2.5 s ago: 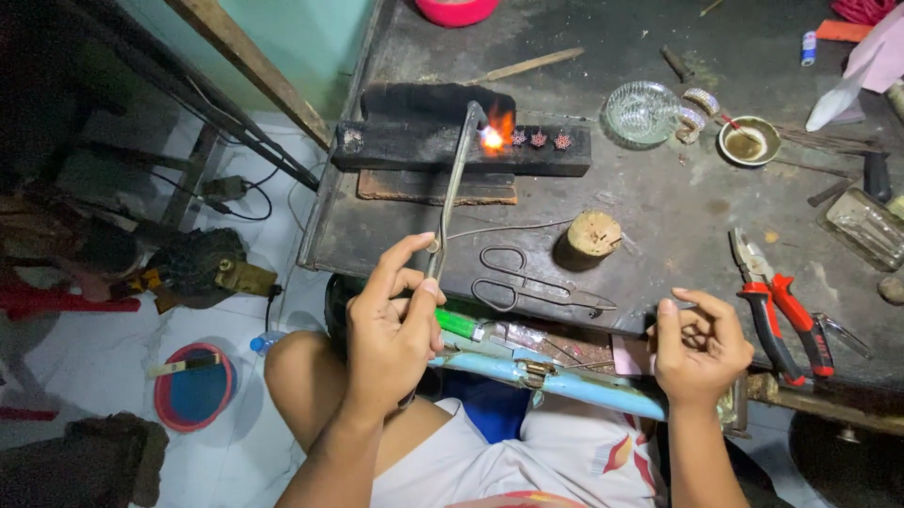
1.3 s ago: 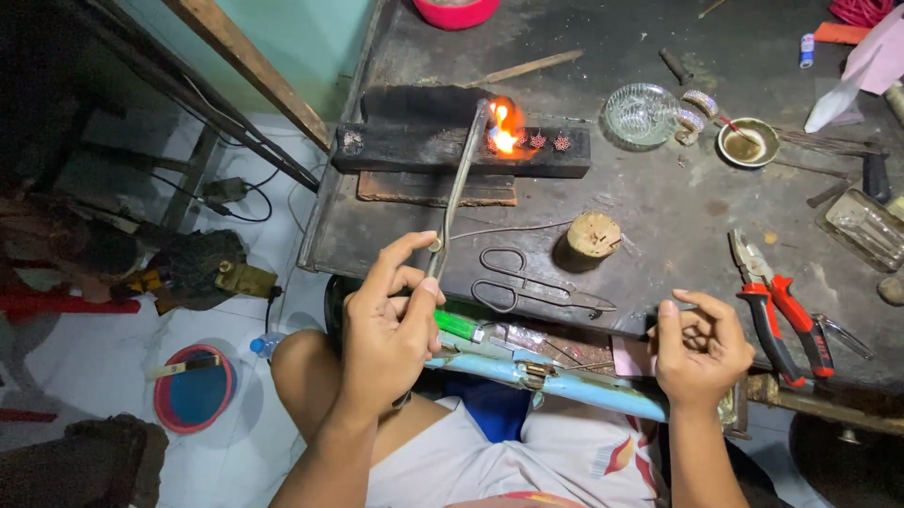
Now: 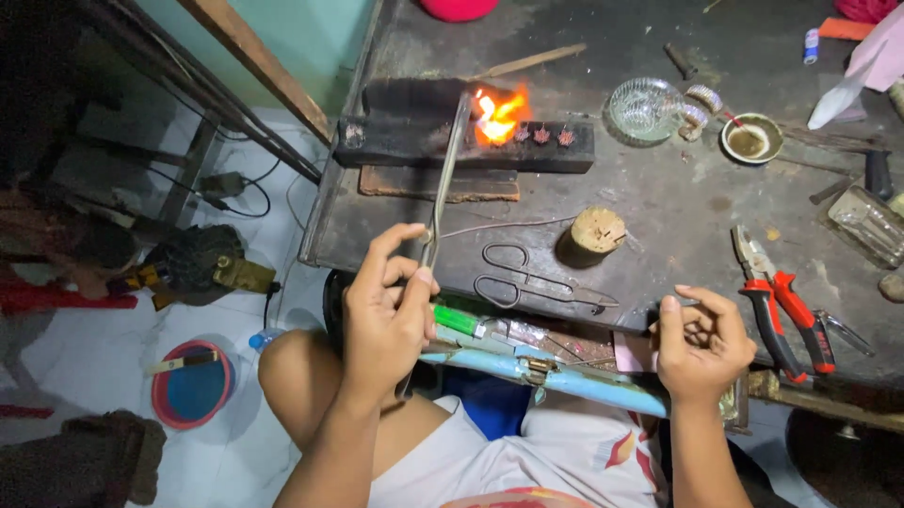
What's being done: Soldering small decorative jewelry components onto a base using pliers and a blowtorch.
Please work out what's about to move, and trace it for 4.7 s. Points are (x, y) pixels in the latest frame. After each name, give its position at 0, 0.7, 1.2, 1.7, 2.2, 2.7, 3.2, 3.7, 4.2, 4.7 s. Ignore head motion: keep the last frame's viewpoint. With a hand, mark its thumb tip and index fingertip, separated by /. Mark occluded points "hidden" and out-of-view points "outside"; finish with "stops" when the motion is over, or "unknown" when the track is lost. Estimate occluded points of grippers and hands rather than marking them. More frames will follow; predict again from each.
metal blowtorch: (439, 203) (435, 216) (443, 205) (434, 209) (463, 217) (443, 204) (461, 210) (447, 208) (464, 206) (451, 216)
left hand: (422, 271)/(424, 232) (420, 283)/(423, 244) (423, 276)/(427, 237) (420, 280)/(420, 241) (437, 286)/(443, 246) (425, 278)/(430, 236) (435, 280)/(442, 237) (427, 280)/(433, 238) (439, 279)/(448, 238) (430, 286)/(437, 245)

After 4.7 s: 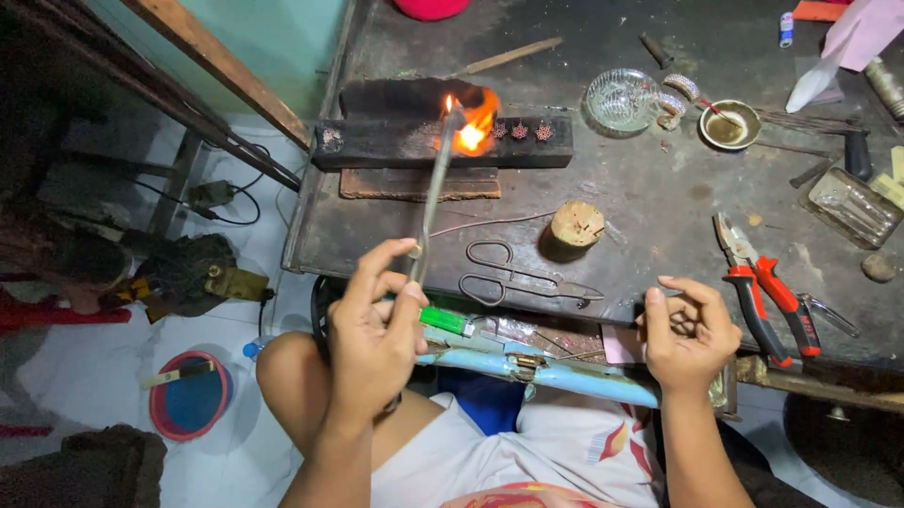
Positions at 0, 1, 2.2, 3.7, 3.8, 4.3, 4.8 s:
metal blowtorch: (428, 217) (454, 200) stops
left hand: (410, 289)/(416, 247) (428, 279)/(440, 236) stops

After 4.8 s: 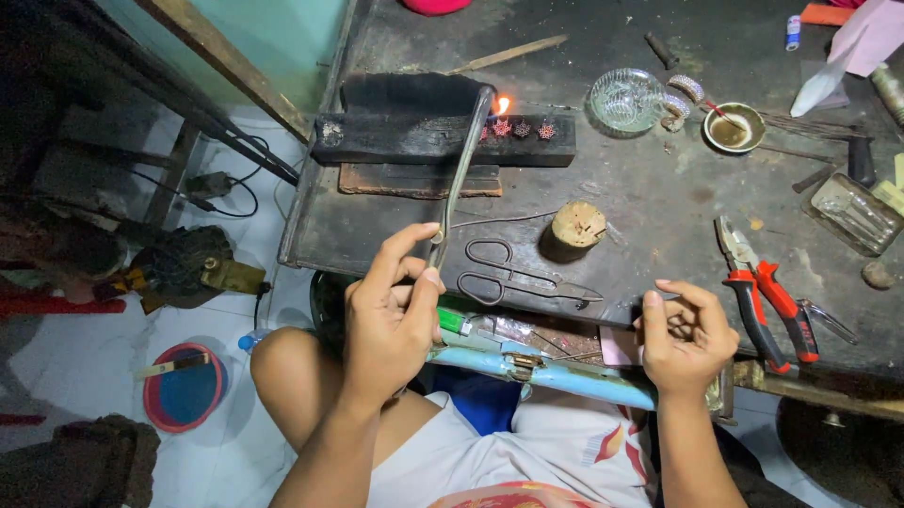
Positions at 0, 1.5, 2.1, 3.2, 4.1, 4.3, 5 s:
metal blowtorch: (452, 198) (457, 202) (450, 211) (462, 216) (458, 198) (457, 196) (462, 212)

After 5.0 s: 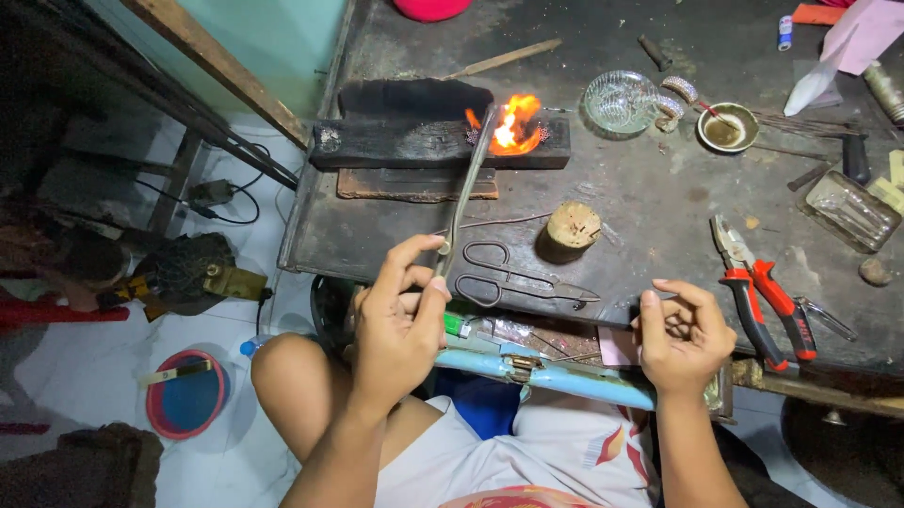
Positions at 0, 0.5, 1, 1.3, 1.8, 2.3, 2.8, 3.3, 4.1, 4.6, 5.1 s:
metal blowtorch: (458, 213) (459, 205) (469, 202) (460, 195) (464, 196) (460, 194) (460, 196) (457, 191) (460, 193) (470, 200) (475, 194)
left hand: (430, 282)/(440, 243) (436, 277)/(446, 236) (441, 276)/(453, 237) (433, 269)/(445, 227) (435, 265)/(448, 223) (433, 267)/(445, 227) (433, 266)/(446, 224) (429, 266)/(441, 224) (432, 265)/(443, 223) (438, 273)/(452, 231) (438, 270)/(454, 229)

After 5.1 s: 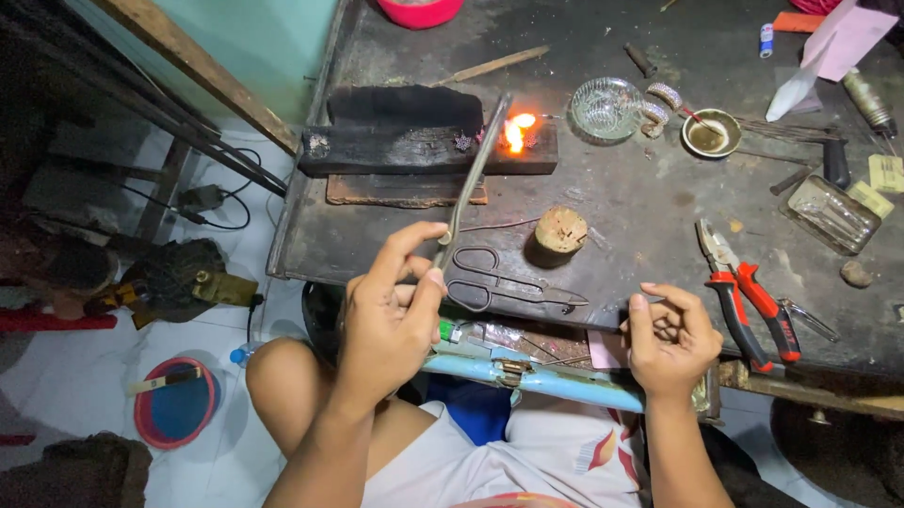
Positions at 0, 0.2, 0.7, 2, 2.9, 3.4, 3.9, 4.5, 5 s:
metal blowtorch: (462, 202) (453, 209) (454, 215) (444, 217) (455, 205) (442, 208) (466, 209) (486, 211) (446, 205)
left hand: (426, 277)/(441, 237) (422, 283)/(435, 239) (424, 288)/(436, 248) (419, 289)/(430, 249) (425, 279)/(436, 238) (420, 282)/(430, 240) (431, 281)/(445, 239) (447, 281)/(465, 238) (419, 279)/(433, 238)

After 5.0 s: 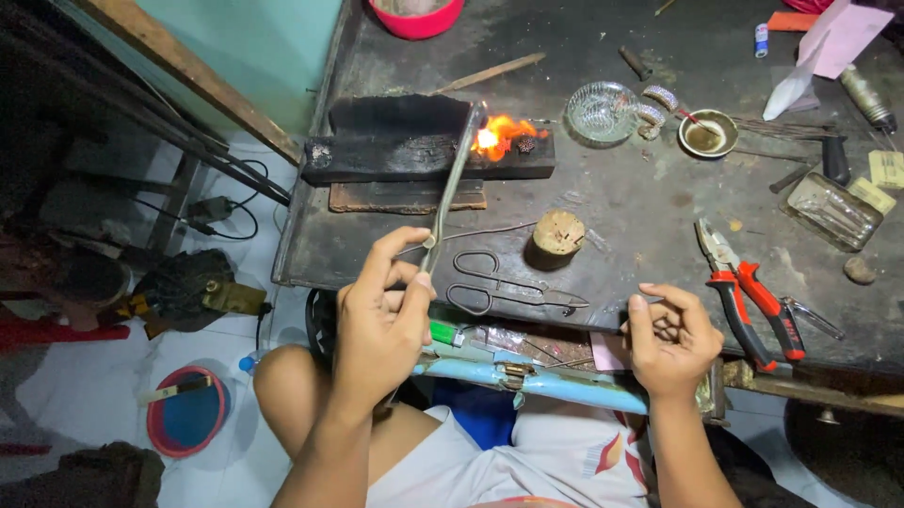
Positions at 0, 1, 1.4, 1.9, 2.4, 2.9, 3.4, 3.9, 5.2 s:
metal blowtorch: (444, 207) (478, 201) stops
left hand: (418, 281)/(432, 240) (442, 274)/(457, 234) stops

